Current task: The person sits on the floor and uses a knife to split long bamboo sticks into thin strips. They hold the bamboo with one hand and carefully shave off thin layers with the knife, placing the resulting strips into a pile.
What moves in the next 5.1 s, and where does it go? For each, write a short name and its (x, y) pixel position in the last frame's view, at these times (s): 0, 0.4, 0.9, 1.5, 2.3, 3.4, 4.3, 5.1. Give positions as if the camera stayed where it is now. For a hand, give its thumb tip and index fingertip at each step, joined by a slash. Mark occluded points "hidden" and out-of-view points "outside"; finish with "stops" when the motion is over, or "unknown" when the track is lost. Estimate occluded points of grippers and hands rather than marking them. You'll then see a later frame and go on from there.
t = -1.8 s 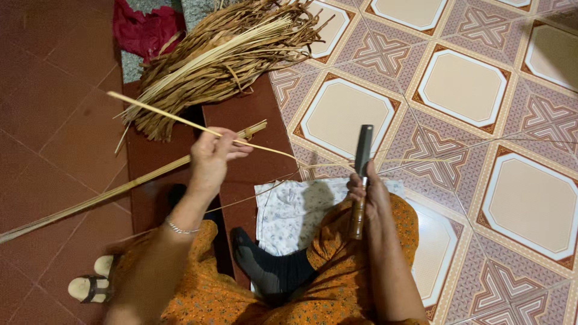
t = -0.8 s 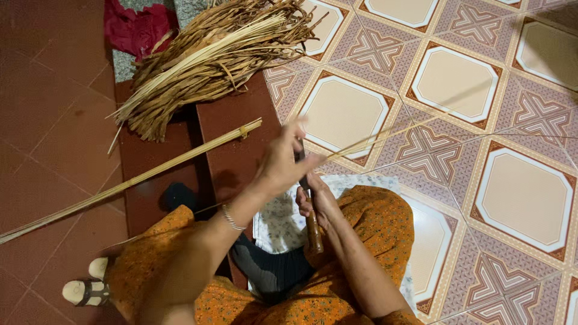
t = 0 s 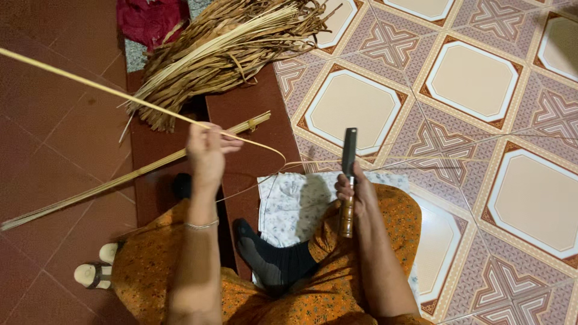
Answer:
knife with wooden handle: (348, 181) (345, 175) (307, 190) (314, 189) (303, 190) (328, 183) (388, 182) (389, 171)
long thin bamboo strip: (217, 131) (208, 123) (318, 156) (215, 124) (268, 108) (371, 150) (424, 143) (420, 141)
left hand: (215, 126)/(219, 127) (216, 123)/(221, 122) (308, 145)/(297, 129) (270, 149)/(272, 152) (293, 158)/(288, 148) (308, 161)/(306, 164) (364, 156)/(362, 149) (372, 122)/(372, 127)
right hand: (357, 162)/(345, 167) (357, 160)/(341, 170) (308, 171)/(298, 174) (317, 169)/(308, 175) (306, 171)/(294, 176) (334, 163)/(318, 167) (399, 162)/(383, 164) (398, 148)/(382, 152)

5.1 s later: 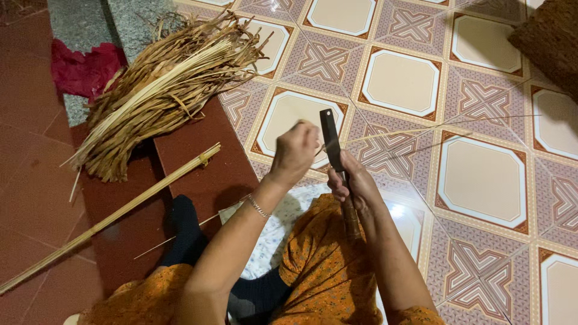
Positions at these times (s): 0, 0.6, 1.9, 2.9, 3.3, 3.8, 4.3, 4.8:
knife with wooden handle: (340, 173) (345, 177) (282, 195) (278, 194) (289, 193) (291, 190) (232, 213) (244, 210)
long thin bamboo strip: (361, 140) (245, 158) (185, 142) (186, 159) (175, 167) (126, 163) (125, 142) (96, 133)
left hand: (314, 129)/(315, 134) (179, 153)/(191, 156) (91, 136)/(109, 135) (211, 161)/(215, 163) (169, 157)/(175, 161) (123, 153)/(129, 155) (154, 143)/(159, 146) (90, 126)/(103, 127)
right hand: (344, 150)/(330, 156) (352, 157)/(343, 162) (285, 174)/(269, 177) (279, 174)/(274, 183) (290, 172)/(286, 181) (295, 170)/(289, 180) (230, 194)/(227, 205) (241, 192)/(235, 198)

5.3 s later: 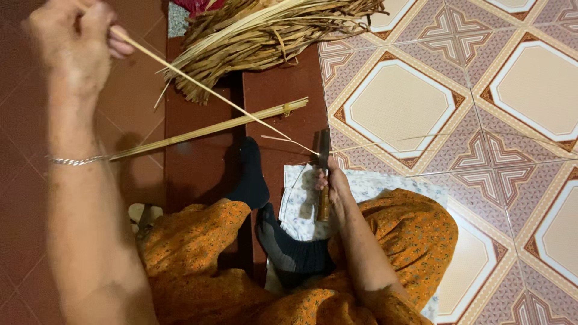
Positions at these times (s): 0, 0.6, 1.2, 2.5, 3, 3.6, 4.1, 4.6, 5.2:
knife with wooden handle: (324, 173) (313, 184) (343, 177) (339, 191) (388, 168) (399, 143) (431, 139) (391, 152) (409, 148)
long thin bamboo strip: (154, 57) (142, 170) (278, 110) (255, 109) (269, 163) (358, 142) (350, 115) (380, 133) (430, 125)
left hand: (90, 4)/(110, 22) (178, 67)/(199, 42) (276, 114)/(276, 111) (251, 122)/(252, 118) (243, 162)/(243, 159) (358, 156)/(363, 135) (346, 120)/(348, 123) (361, 139)/(356, 139) (358, 140)/(357, 143)
right hand: (331, 156)/(322, 164) (311, 170)/(310, 166) (348, 158)/(332, 148) (344, 180)/(332, 172) (409, 150)/(382, 139) (417, 125)/(394, 112) (437, 128)/(432, 129) (390, 145)/(384, 127) (409, 139)/(404, 134)

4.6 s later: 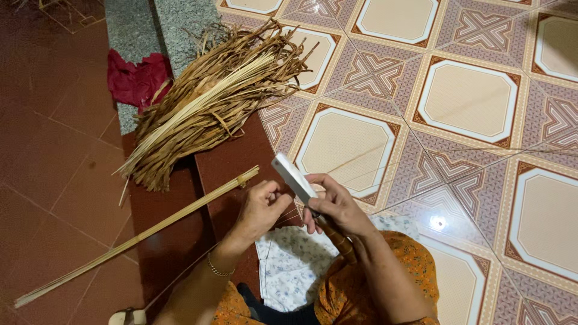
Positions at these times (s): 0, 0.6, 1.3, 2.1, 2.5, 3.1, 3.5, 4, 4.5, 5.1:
knife with wooden handle: (314, 206) (329, 197) (323, 201) (352, 190) (357, 185) (372, 176) (279, 218) (300, 198) (272, 226) (290, 209)
long thin bamboo strip: (303, 187) (341, 170) (328, 178) (290, 195) (232, 209) (134, 234) (222, 202) (249, 211) (267, 203) (250, 216)
left hand: (289, 196)/(286, 196) (283, 200)/(284, 203) (284, 205)/(284, 199) (245, 212)/(246, 213) (194, 226)/(195, 225) (128, 244)/(129, 243) (215, 214)/(216, 208) (221, 239)/(226, 243) (246, 224)/(253, 224) (219, 239)/(226, 240)
right hand: (309, 201)/(302, 182) (325, 190)/(322, 184) (319, 191)/(320, 187) (352, 181)/(351, 179) (358, 176)/(356, 175) (370, 164)/(367, 161) (271, 210)/(263, 188) (291, 189)/(290, 181) (266, 220)/(262, 212) (286, 200)/(283, 194)

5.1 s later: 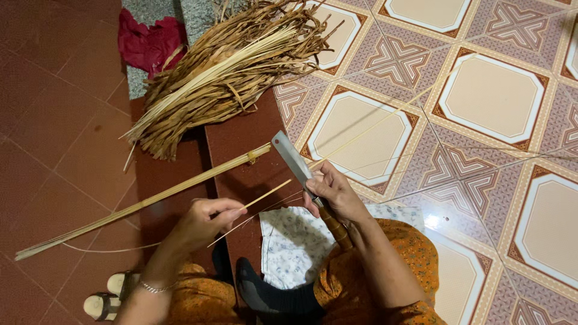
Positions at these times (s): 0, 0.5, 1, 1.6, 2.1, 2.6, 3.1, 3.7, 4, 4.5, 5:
knife with wooden handle: (312, 190) (321, 186) (338, 178) (301, 192) (324, 186) (349, 176) (337, 178) (336, 178) (354, 173) (348, 172) (341, 174)
long thin bamboo strip: (271, 191) (262, 193) (232, 202) (275, 187) (273, 191) (256, 191) (248, 193) (237, 197) (221, 191) (240, 189) (180, 165)
left hand: (237, 211)/(243, 213) (205, 224)/(212, 225) (185, 226)/(188, 226) (261, 201)/(264, 197) (270, 194)/(271, 198) (233, 200)/(236, 204) (246, 199)/(250, 197) (253, 193)/(254, 197) (242, 188)/(245, 189) (268, 192)/(269, 186) (195, 159)/(207, 154)
right hand: (309, 179)/(306, 174) (316, 175)/(316, 169) (332, 167)/(332, 161) (297, 184)/(300, 180) (323, 177)/(323, 174) (350, 166)/(349, 161) (334, 169)/(335, 165) (335, 168)/(335, 166) (352, 161)/(350, 151) (344, 160)/(342, 145) (340, 155)/(335, 144)

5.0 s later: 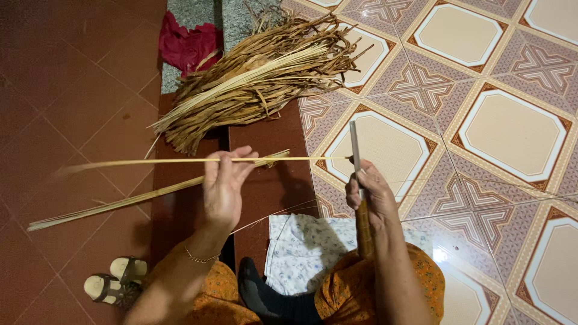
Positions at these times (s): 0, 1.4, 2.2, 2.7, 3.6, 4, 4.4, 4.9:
knife with wooden handle: (359, 189) (335, 200) (360, 188) (327, 201) (348, 191) (354, 190) (353, 188) (325, 203)
long thin bamboo strip: (208, 160) (365, 162) (338, 170) (305, 187) (288, 181) (274, 182) (290, 183) (302, 192)
left hand: (223, 156)/(234, 153) (301, 189)/(303, 186) (248, 189)/(254, 185) (286, 195)/(288, 196) (227, 194)/(227, 194) (215, 193)/(215, 192) (224, 200)/(230, 192) (289, 197)/(289, 200)
right hand: (360, 170)/(357, 159) (332, 191)/(331, 180) (360, 178)/(363, 167) (323, 191)/(325, 182) (347, 179)/(349, 177) (354, 177)/(355, 175) (349, 178)/(351, 173) (323, 193)/(325, 186)

